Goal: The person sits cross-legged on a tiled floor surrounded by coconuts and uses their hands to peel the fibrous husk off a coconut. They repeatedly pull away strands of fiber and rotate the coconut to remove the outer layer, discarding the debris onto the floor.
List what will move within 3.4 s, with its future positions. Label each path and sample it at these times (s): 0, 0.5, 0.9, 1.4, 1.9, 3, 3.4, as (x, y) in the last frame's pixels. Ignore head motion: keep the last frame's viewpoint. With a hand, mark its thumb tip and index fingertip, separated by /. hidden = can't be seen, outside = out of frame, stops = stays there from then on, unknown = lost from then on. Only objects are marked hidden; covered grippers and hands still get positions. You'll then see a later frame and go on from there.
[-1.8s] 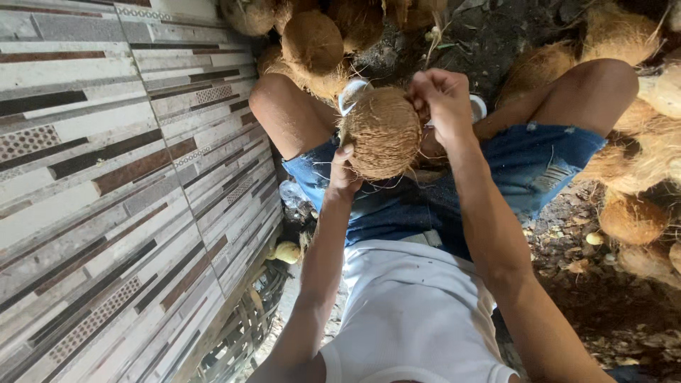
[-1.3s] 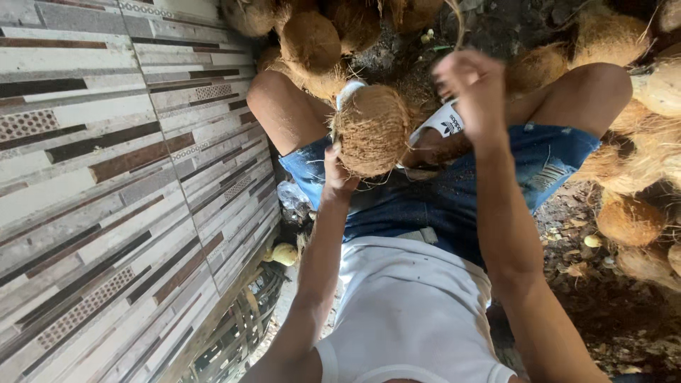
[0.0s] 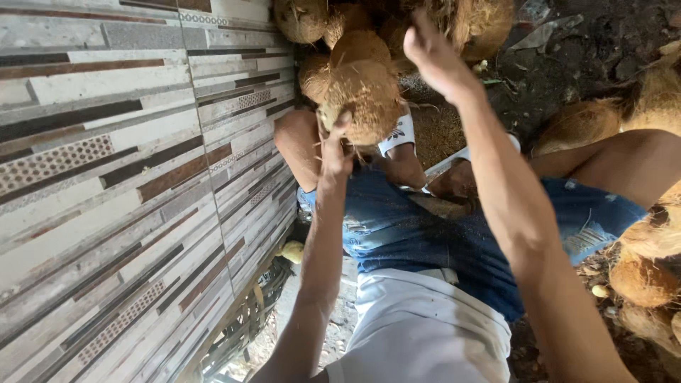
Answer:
round brown peeled coconut: (360, 102) (368, 54) (392, 65) (359, 24) outside outside outside
left hand: (351, 130)/(331, 107) (319, 86)/(315, 53) (366, 84)/(350, 34) (360, 25)/outside outside (384, 19)/outside (332, 64)/(335, 21)
right hand: (411, 40)/(413, 14) (384, 72)/(382, 31) (402, 77)/(393, 39) (344, 29)/outside outside (379, 20)/(395, 8) (442, 132)/(448, 122)

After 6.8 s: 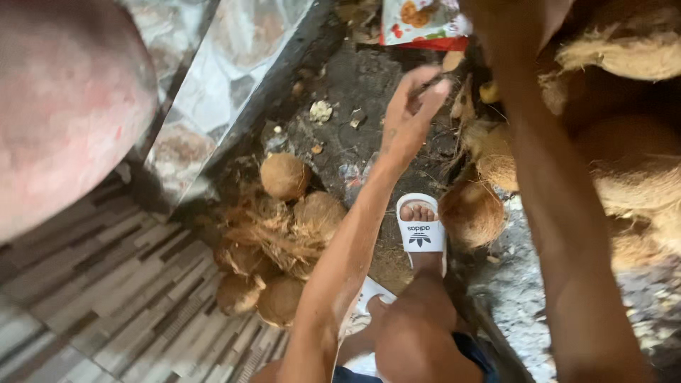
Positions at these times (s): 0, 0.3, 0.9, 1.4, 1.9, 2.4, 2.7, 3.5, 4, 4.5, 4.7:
tan coconut with husk tuft: hidden (459, 82) (298, 356) outside outside outside outside outside outside outside outside
left hand: (444, 92)/(438, 73) (455, 111)/(399, 52) outside/(282, 301) outside/(277, 381) outside outside/(323, 364) outside/(311, 372) outside outside outside outside

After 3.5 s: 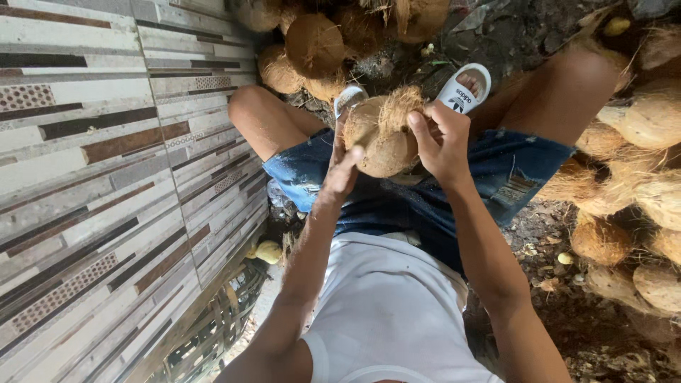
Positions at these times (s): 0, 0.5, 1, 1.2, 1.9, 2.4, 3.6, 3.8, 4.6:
left hand: (356, 149)/(344, 113) (372, 150)/(355, 106) (373, 188)/(318, 118) (356, 155)/(335, 109) (348, 143)/(372, 121) (351, 139)/(355, 111) (352, 141)/(362, 116) (343, 134)/(367, 116) (351, 140)/(345, 111)
right hand: (414, 117)/(421, 133) (422, 111)/(429, 131) (436, 121)/(454, 111) (426, 123)/(437, 110) (427, 106)/(427, 121) (410, 115)/(421, 133) (424, 102)/(430, 133) (437, 97)/(434, 125) (423, 111)/(418, 106)

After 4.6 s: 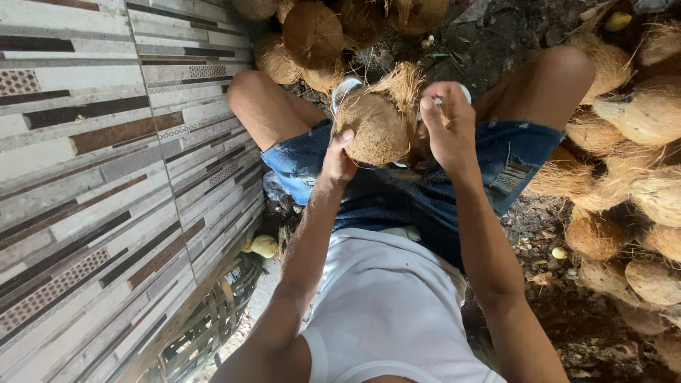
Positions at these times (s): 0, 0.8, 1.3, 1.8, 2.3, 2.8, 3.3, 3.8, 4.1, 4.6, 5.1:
clump of brown husk fibers: hidden hidden (444, 113) (446, 108) (446, 114) (441, 113) (466, 101) (455, 112) (448, 115) (446, 115) (443, 111)
left hand: (352, 134)/(344, 104) (360, 137)/(344, 103) (358, 137)/(347, 104) (352, 139)/(340, 100) (353, 140)/(341, 99) (352, 138)/(341, 101) (356, 145)/(353, 109) (356, 140)/(344, 107) (355, 134)/(343, 105) (362, 137)/(345, 105) (365, 144)/(350, 105)
right hand: (428, 105)/(422, 99) (419, 91)/(422, 112) (439, 93)/(436, 114) (455, 80)/(450, 84) (430, 97)/(418, 110) (411, 107)/(418, 125) (469, 95)/(466, 88) (423, 105)/(426, 107) (427, 104)/(422, 104) (414, 100)/(421, 105) (417, 101)/(426, 110)

